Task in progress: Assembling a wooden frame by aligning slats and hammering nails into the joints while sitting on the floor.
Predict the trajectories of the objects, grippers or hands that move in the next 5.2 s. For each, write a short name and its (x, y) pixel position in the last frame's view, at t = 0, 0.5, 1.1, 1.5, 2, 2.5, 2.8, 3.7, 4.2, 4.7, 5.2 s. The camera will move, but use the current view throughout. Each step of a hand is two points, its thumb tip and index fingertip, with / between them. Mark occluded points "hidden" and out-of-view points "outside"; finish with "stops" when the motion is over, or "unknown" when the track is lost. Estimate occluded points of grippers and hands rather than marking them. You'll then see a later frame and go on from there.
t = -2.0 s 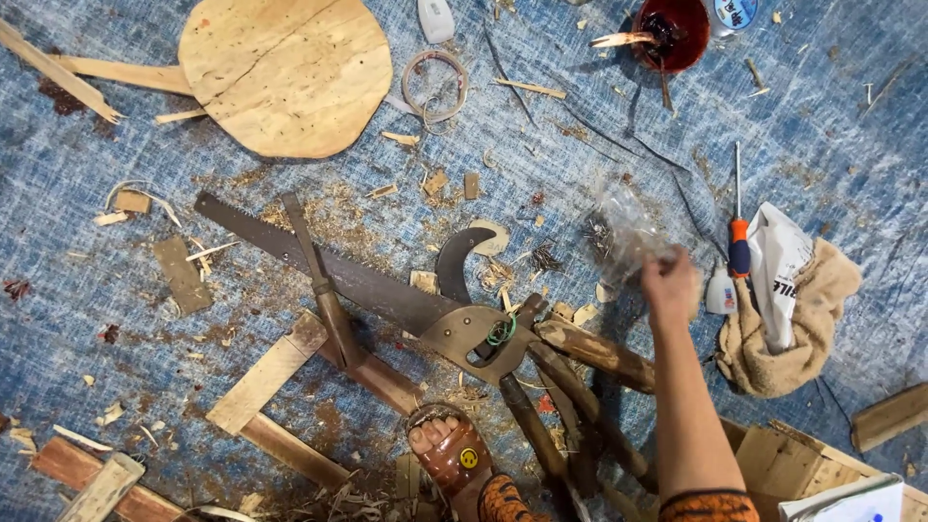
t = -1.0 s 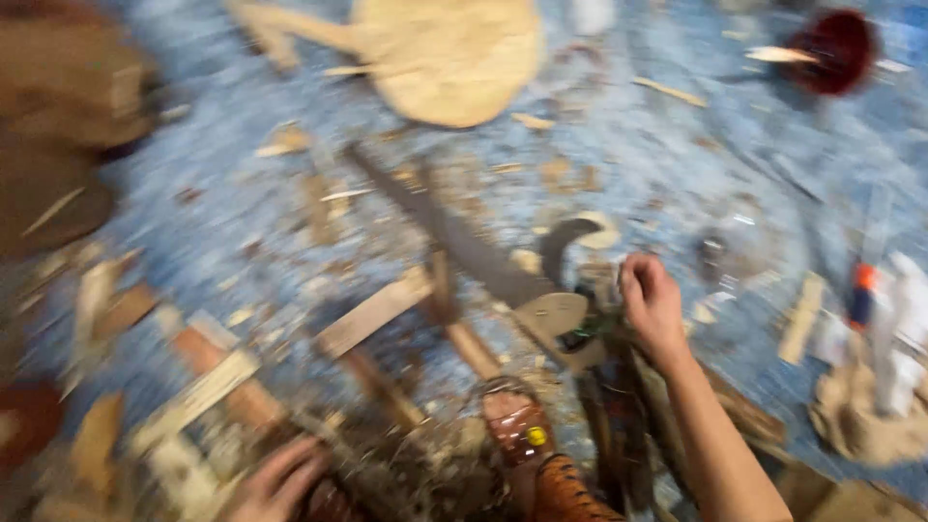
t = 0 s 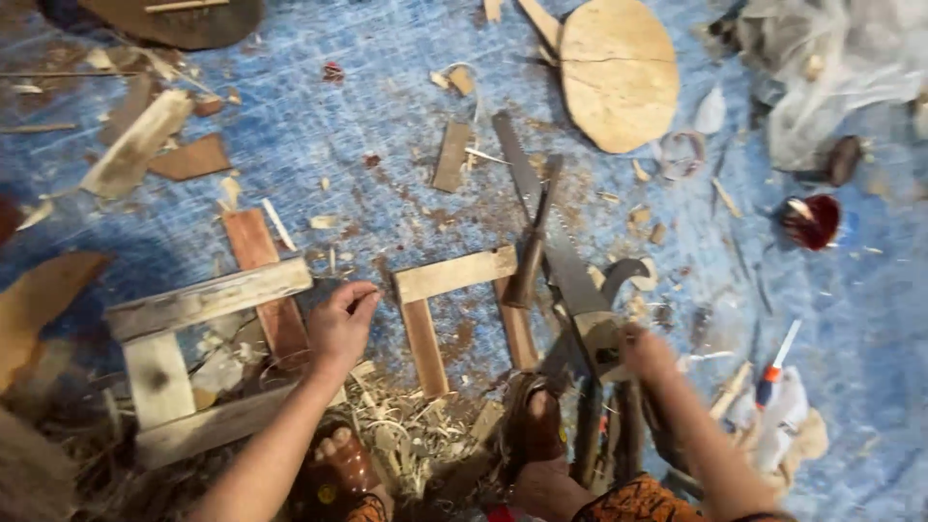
claw hammer with wooden handle: hidden hidden (638, 401) (702, 400) (695, 323) (489, 340) (501, 395) (468, 351) (456, 340) stops
thick rough wooden stick: (666, 407) (664, 401) (699, 369) stops
left hand: (373, 297)/(371, 290) (381, 293)/(384, 287) (378, 301)/(377, 293) (385, 279)/(388, 267) (391, 275)/(396, 267) (402, 276)/(406, 282) stops
right hand: (625, 340)/(624, 338) (661, 400)/(678, 413) (621, 393)/(644, 377) (680, 394)/(705, 410) (703, 320)/(702, 303) (482, 343)/(491, 330) (486, 386)/(497, 380) (462, 346)/(464, 343) (446, 342)/(453, 329) (447, 333)/(452, 331) (439, 338)/(444, 328)

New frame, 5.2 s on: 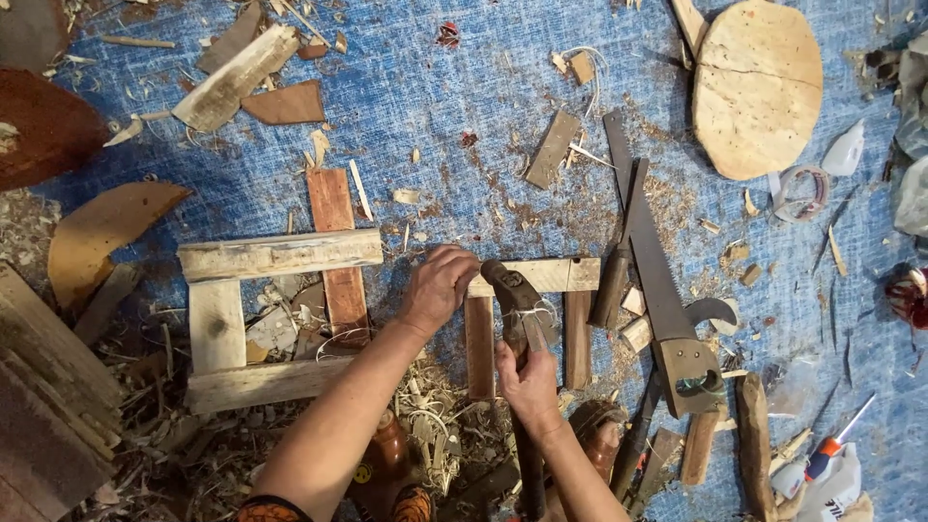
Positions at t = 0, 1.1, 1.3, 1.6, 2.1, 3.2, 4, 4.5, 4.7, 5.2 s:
claw hammer with wooden handle: (519, 355) (526, 352) (526, 351) (525, 349) (526, 350) (683, 348) stops
short pale wooden slat: (536, 276) (538, 258) (538, 256) (533, 256) (532, 256) (528, 231) (526, 247) (528, 236) stops
brown wooden slat: (480, 345) (480, 345) (480, 345) (480, 345) (480, 345) (480, 314) stops
left hand: (475, 267)/(476, 270) (472, 268)/(479, 269) (469, 269)/(476, 268) (465, 268)/(474, 267) (468, 263)/(477, 262) (458, 254)/(459, 249) (462, 254)/(463, 250) stops
right hand: (497, 344)/(504, 334) (509, 338)/(523, 339) (509, 336)/(524, 335) (509, 332)/(523, 323) (511, 335)/(526, 338) (529, 268)/(517, 228) (499, 275)/(494, 232) stops

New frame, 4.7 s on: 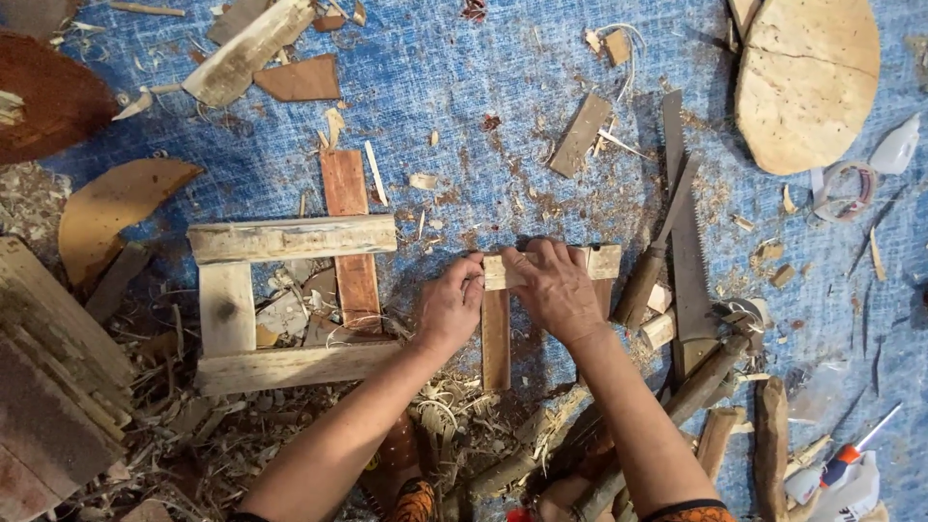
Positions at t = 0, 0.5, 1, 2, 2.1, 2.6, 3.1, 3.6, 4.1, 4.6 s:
claw hammer with wooden handle: (703, 381) (703, 381) (703, 381) (703, 381) (703, 381) (703, 381) (703, 381) (695, 401) (632, 387) (531, 361)
short pale wooden slat: (551, 267) (553, 268) (553, 270) (557, 271) (558, 271) (557, 272) (551, 276) (570, 271) (552, 274) (557, 275)
left hand: (479, 281)/(481, 277) (482, 276)/(486, 274) (473, 285)/(477, 286) (501, 266)/(502, 267) (500, 265)/(502, 267) (499, 265)/(501, 267) (498, 267)/(498, 270) (514, 260)/(514, 263) (491, 262)/(498, 264) (493, 268)/(502, 261)
right hand: (514, 289)/(509, 253) (517, 292)/(512, 254) (517, 293)/(512, 254) (521, 295)/(510, 250) (520, 294)/(512, 251) (520, 294)/(511, 250) (513, 299)/(510, 256) (686, 382)/(741, 381) (611, 381)/(627, 373) (513, 354)/(537, 327)

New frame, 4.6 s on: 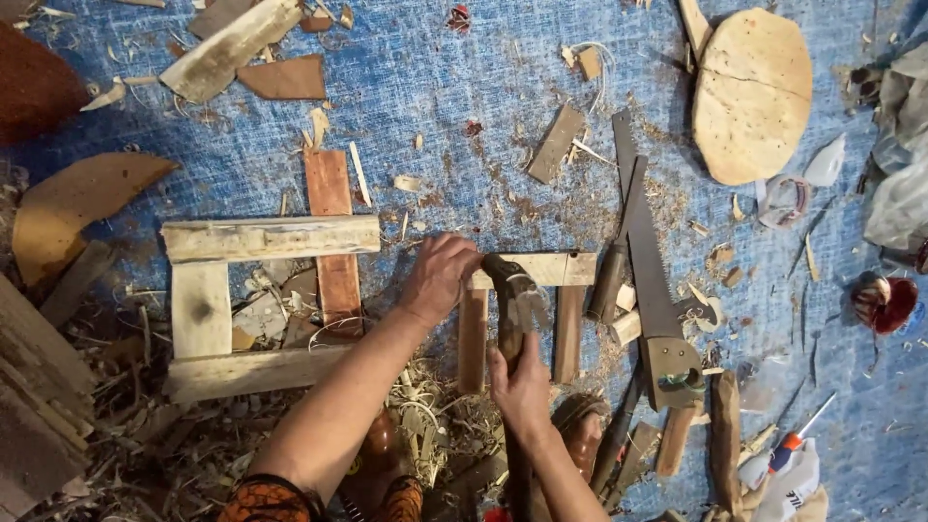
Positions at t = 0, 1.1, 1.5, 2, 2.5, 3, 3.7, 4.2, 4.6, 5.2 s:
claw hammer with wooden handle: (513, 352) (521, 346) (518, 346) (513, 349) (513, 348) (512, 346) (510, 343) (518, 347) (511, 342) (546, 337)
left hand: (473, 266)/(481, 259) (481, 286)/(473, 235) (476, 266)/(476, 250) (467, 265)/(469, 256) (473, 262)/(475, 253) (467, 262)/(475, 262) (466, 262)/(467, 260) (468, 259)/(470, 257) (465, 258)/(469, 254) (469, 282)/(469, 246)
right hand: (496, 346)/(517, 319) (501, 345)/(522, 332) (496, 347)/(522, 317) (498, 354)/(512, 338) (497, 347)/(511, 335) (492, 348)/(508, 335) (491, 345)/(507, 328) (492, 342)/(512, 321) (489, 336)/(500, 330) (525, 333)/(557, 306)

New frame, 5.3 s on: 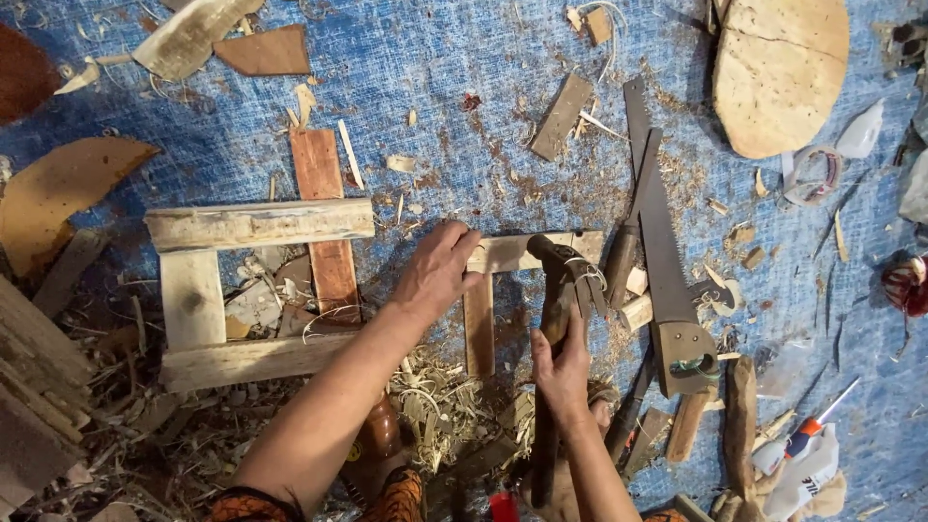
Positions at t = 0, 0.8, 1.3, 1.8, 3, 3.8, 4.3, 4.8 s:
claw hammer with wooden handle: (554, 336) (516, 333) (525, 343) (543, 358) (597, 381) (576, 379) stops
brown wooden slat: (478, 326) (478, 326) (478, 326) (481, 323) (493, 319) stops
left hand: (475, 275)/(474, 237) (475, 268)/(472, 240) (475, 272)/(472, 238) (477, 249)/(468, 233) (473, 274)/(468, 225) (476, 274)/(475, 232) (477, 268)/(470, 232) (484, 269)/(475, 230)
right hand: (529, 329)/(565, 299) (491, 333)/(508, 319) (503, 343)/(525, 316) (524, 356)/(556, 323) (596, 365)/(606, 358) (501, 269)/(500, 228) stops

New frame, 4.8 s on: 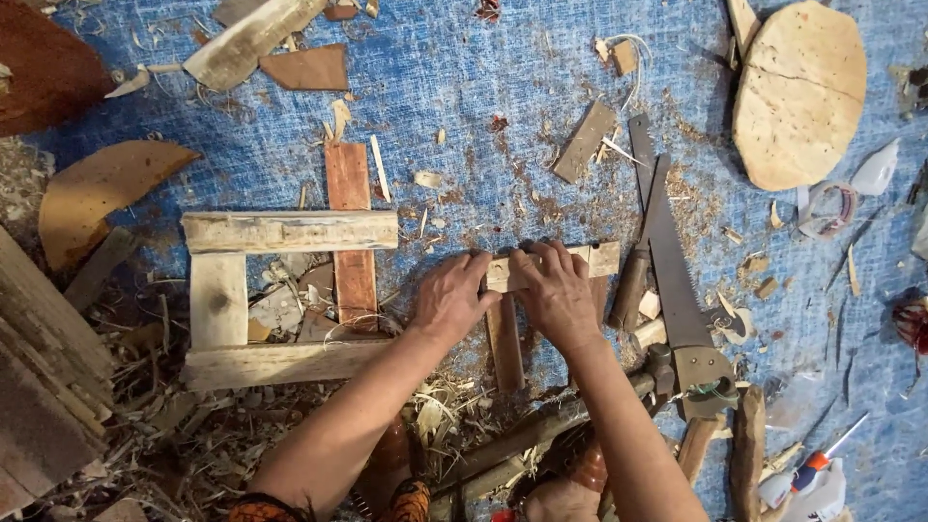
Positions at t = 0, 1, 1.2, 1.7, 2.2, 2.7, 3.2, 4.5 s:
claw hammer with wooden handle: (583, 407) (585, 413) (589, 405) (605, 437) (538, 380) (544, 385) (540, 384) (597, 428)
brown wooden slat: (503, 341) (503, 344) (503, 343) (502, 341) (501, 337) (495, 343) (496, 343) (475, 334)
left hand: (493, 293)/(485, 255) (495, 289)/(493, 250) (496, 288)/(494, 251) (495, 287)/(491, 250) (486, 291)/(486, 250) (483, 293)/(482, 253) (484, 292)/(477, 258) (471, 284)/(482, 236)
right hand: (513, 291)/(514, 252) (606, 394)/(639, 392) (602, 393)/(646, 392) (626, 409)/(633, 409) (520, 377)/(550, 348) (525, 372)/(546, 344) (516, 369)/(531, 342) (598, 409)/(630, 392)

